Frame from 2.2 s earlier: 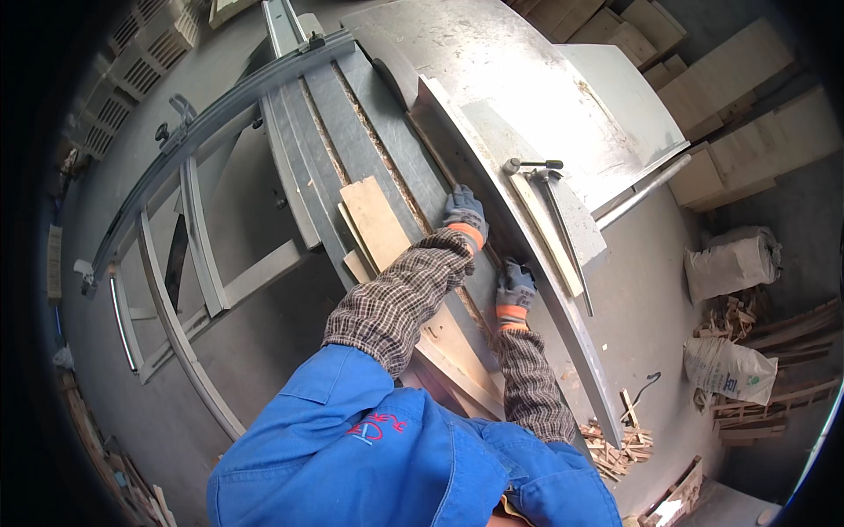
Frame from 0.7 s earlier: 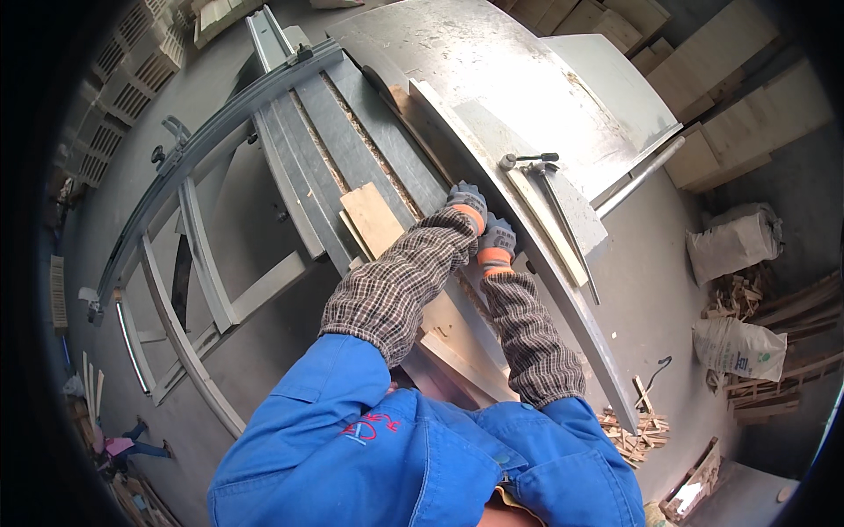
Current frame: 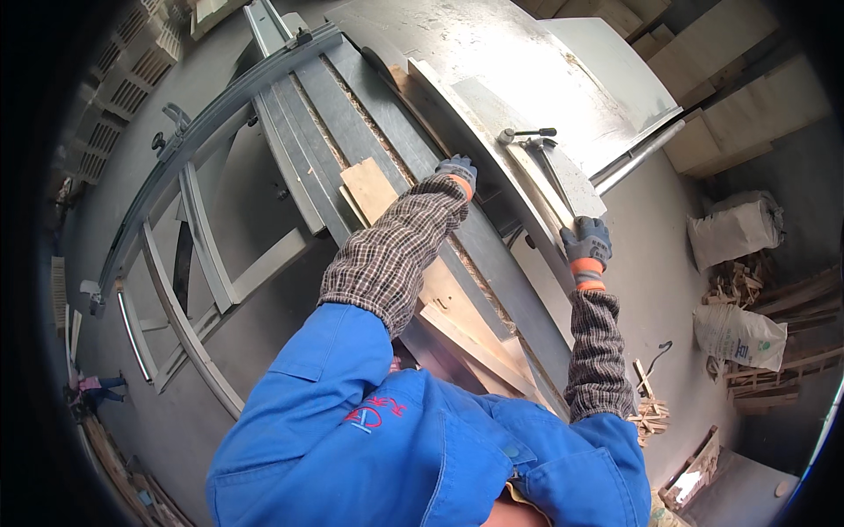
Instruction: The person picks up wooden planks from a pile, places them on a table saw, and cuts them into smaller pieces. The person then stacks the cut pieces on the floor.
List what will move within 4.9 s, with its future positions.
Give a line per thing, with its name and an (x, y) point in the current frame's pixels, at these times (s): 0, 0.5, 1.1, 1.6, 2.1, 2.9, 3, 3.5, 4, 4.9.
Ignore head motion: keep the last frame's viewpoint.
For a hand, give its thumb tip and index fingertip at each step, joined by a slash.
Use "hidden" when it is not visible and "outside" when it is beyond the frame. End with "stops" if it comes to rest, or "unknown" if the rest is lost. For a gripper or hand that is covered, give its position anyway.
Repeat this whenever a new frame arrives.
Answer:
wooden plank with dark knots: (429, 119) (433, 119) (425, 115) (416, 107) (414, 100) (412, 99) (410, 98) (429, 118) (426, 111) (428, 108)
pale wooden push stick: (543, 188) (527, 263) (508, 237) (495, 223) (485, 212) (491, 203) stops
pale wooden push stick: (472, 347) (472, 347) (472, 347) (472, 347) (472, 347) (472, 347) (472, 347) (472, 347) (394, 246) (374, 136)
left hand: (466, 186)/(469, 169) (476, 185)/(476, 165) (469, 182)/(471, 163) (455, 177)/(456, 157) (452, 163)/(450, 145) (450, 166)/(452, 143) (450, 159)/(451, 140) (440, 343)/(455, 312) (347, 291)/(338, 273) (358, 157)/(359, 143)
right hand: (567, 231)/(580, 221) (551, 310)/(549, 294) (532, 285)/(527, 270) (516, 268)/(514, 254) (505, 256)/(505, 240) (514, 240)/(511, 228) (516, 237)/(513, 223) stops

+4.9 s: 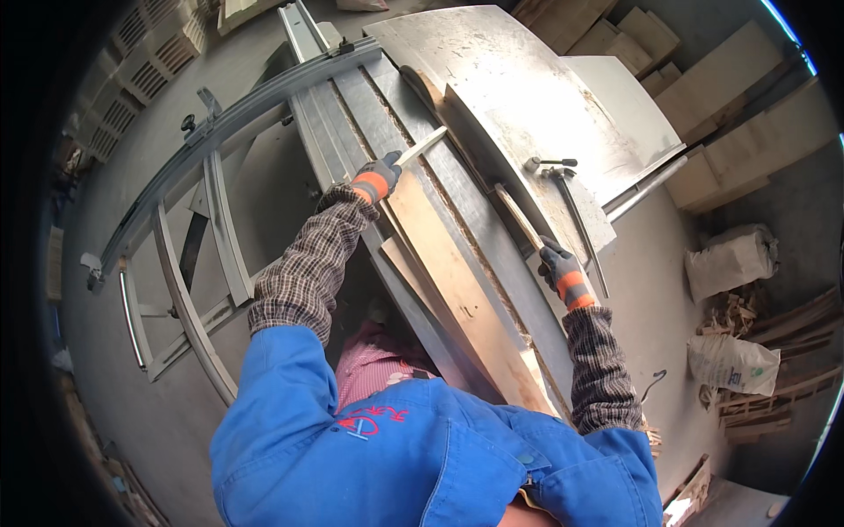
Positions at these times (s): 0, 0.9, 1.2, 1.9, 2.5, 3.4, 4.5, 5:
wooden plank with dark knots: (460, 132) (434, 105) (428, 90) (427, 68) (415, 62) (415, 62) (418, 72) (457, 28)
pale wooden push stick: (520, 219) (494, 186) (484, 165) (468, 130) (433, 227) (331, 151) stops
pale wooden push stick: (417, 149) (408, 127) (405, 115) (378, 126) (273, 259) (308, 238) stops
left hand: (398, 167)/(397, 155) (407, 143)/(399, 134) (398, 135)/(392, 129) (365, 152)/(360, 138) (291, 307)/(264, 287) (306, 295)/(286, 255) stops
right hand: (544, 247)/(540, 237) (514, 215)/(514, 205) (498, 188)/(496, 180) (477, 150)/(475, 144) (449, 272)/(463, 254) (344, 180)/(356, 161) (400, 74)/(421, 69) outside

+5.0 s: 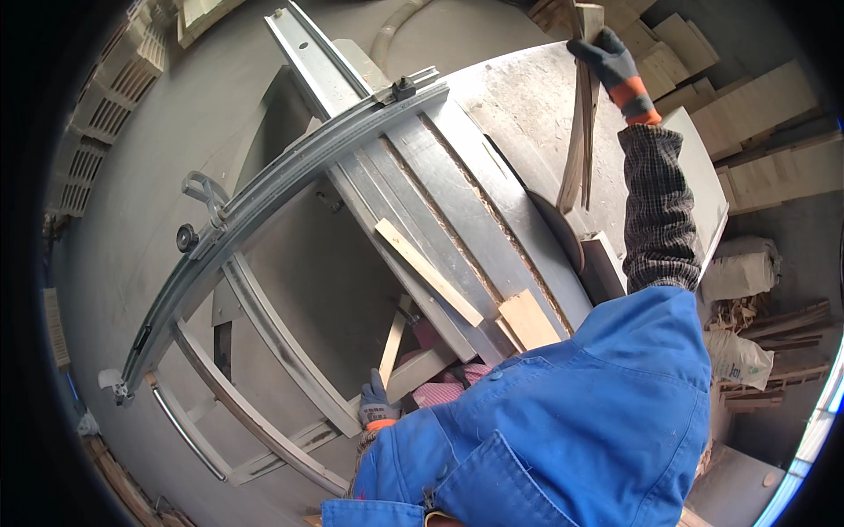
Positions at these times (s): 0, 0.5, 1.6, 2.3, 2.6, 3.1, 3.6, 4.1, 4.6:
wooden plank with dark knots: (587, 105) (727, 306) (566, 519) outside outside outside outside outside outside
bunch of thin wood offcuts: (575, 125) (690, 304) (585, 522) outside (658, 508) (690, 472) hidden hidden hidden
pale wooden push stick: (392, 347) (377, 343) (558, 512) (608, 522) (658, 502) (696, 467) (681, 462) (675, 483) (636, 525)
left hand: (401, 401)/(370, 370) (375, 379)/(366, 374) (542, 507)/(551, 502) (603, 513)/(606, 513) (645, 501)/(648, 499) (687, 462)/(692, 458) (669, 465)/(673, 458) (661, 483)/(667, 473) (624, 521)/(629, 514)
right hand: (567, 45)/(572, 38) (803, 320)/(802, 295) (588, 526)/(586, 520) outside outside outside outside outside outside

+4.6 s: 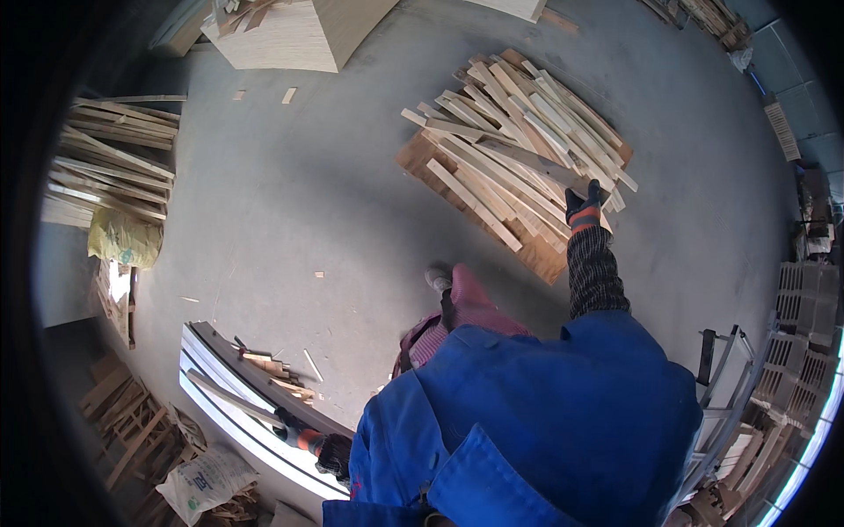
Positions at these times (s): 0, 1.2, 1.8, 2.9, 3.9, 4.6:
pale wooden push stick: (235, 399) (267, 198) (224, 207) (176, 370) (246, 400) (264, 429)
left hand: (278, 411)/(276, 415) (293, 250)/(276, 248) (195, 341)/(196, 353) (208, 369)/(207, 374) (201, 369)/(208, 375) (203, 348)/(206, 361)
right hand: (597, 183)/(590, 183) (272, 251)/(276, 249) (230, 213)/(232, 208) (171, 362)/(174, 362) (240, 392)/(240, 391) (255, 421)/(258, 424)

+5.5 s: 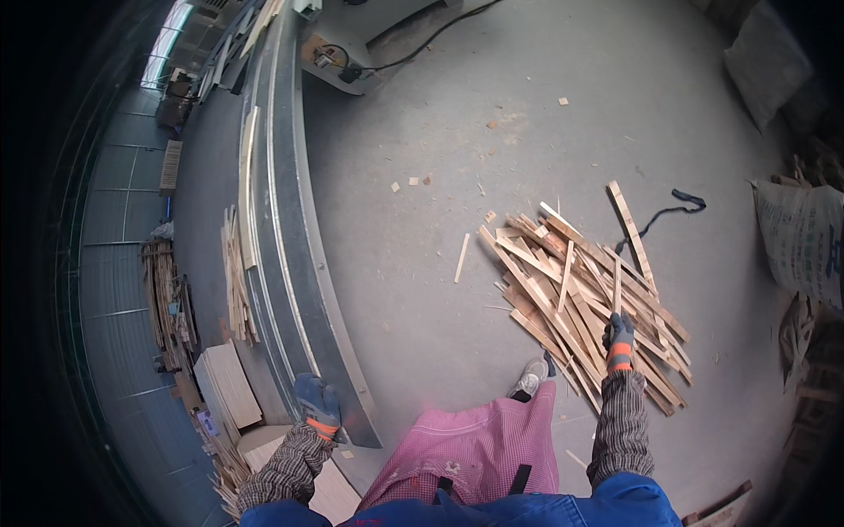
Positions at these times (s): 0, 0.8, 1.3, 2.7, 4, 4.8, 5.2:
pale wooden push stick: (617, 290) (333, 373) (267, 341) (215, 181) (266, 14) (279, 20) outside
long wide plank with a rough knot: (273, 6) (273, 6) (273, 6) (273, 6) (273, 6) outside outside
left hand: (331, 388)/(324, 388) (340, 437)/(339, 423) (314, 457)/(315, 454) (234, 265)/(235, 265) (222, 91)/(213, 94) (229, 77)/(218, 81) (224, 78)/(214, 83)
right hand: (613, 313)/(615, 312) (356, 422)/(368, 401) (282, 379)/(293, 361) (212, 203)/(220, 203) (253, 35)/(263, 25) (267, 30)/(278, 19) (274, 17)/(282, 12)

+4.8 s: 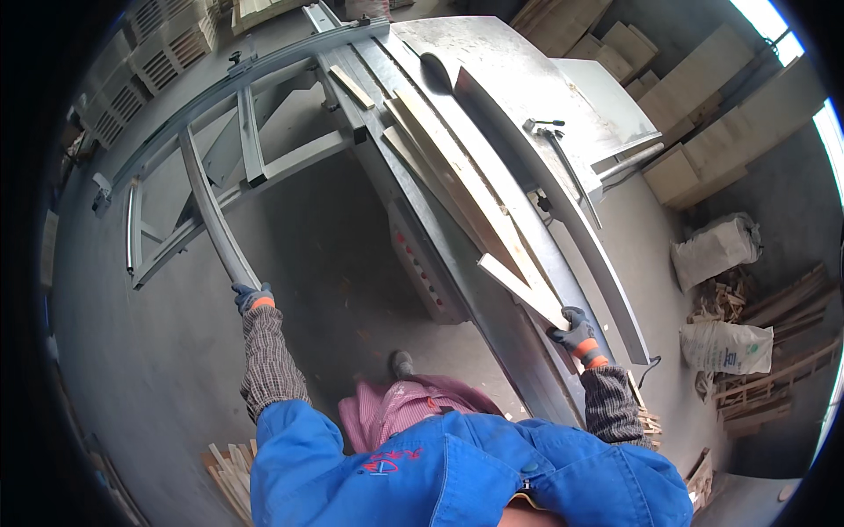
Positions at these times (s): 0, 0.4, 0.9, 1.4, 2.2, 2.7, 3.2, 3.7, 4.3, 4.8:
pale wooden push stick: (522, 290) (580, 282) (591, 268) (501, 99) (359, 24) (378, 59) (419, 103) (414, 92) hidden hidden
long wide plank with a rough knot: (481, 198) (521, 224) (520, 188) (473, 96) (344, 92) (331, 84) (312, 130) (302, 126) (320, 102) (323, 98)
sliding saw carriage with metal frame and crosscut fence: (339, 95) (341, 100) (347, 106) (347, 101) (314, 131) (345, 106) (353, 121) (352, 121) (352, 121) (352, 114)
left hand: (262, 289)/(228, 287) (262, 297)/(229, 296) (265, 311)/(232, 308) (260, 316)/(228, 314) (333, 37)/(333, 39) (259, 117)/(258, 119) (225, 143)/(224, 145) (231, 118)/(227, 119) (284, 108)/(285, 81) (290, 101)/(293, 70)
right hand: (550, 331)/(560, 315) (589, 331)/(592, 325) (594, 320)/(597, 308) (490, 149)/(494, 146) (331, 55)/(342, 53) (361, 96)/(370, 93) (427, 126)/(440, 123) (419, 101)/(428, 98) (400, 72)/(408, 79) (395, 69)/(399, 76)

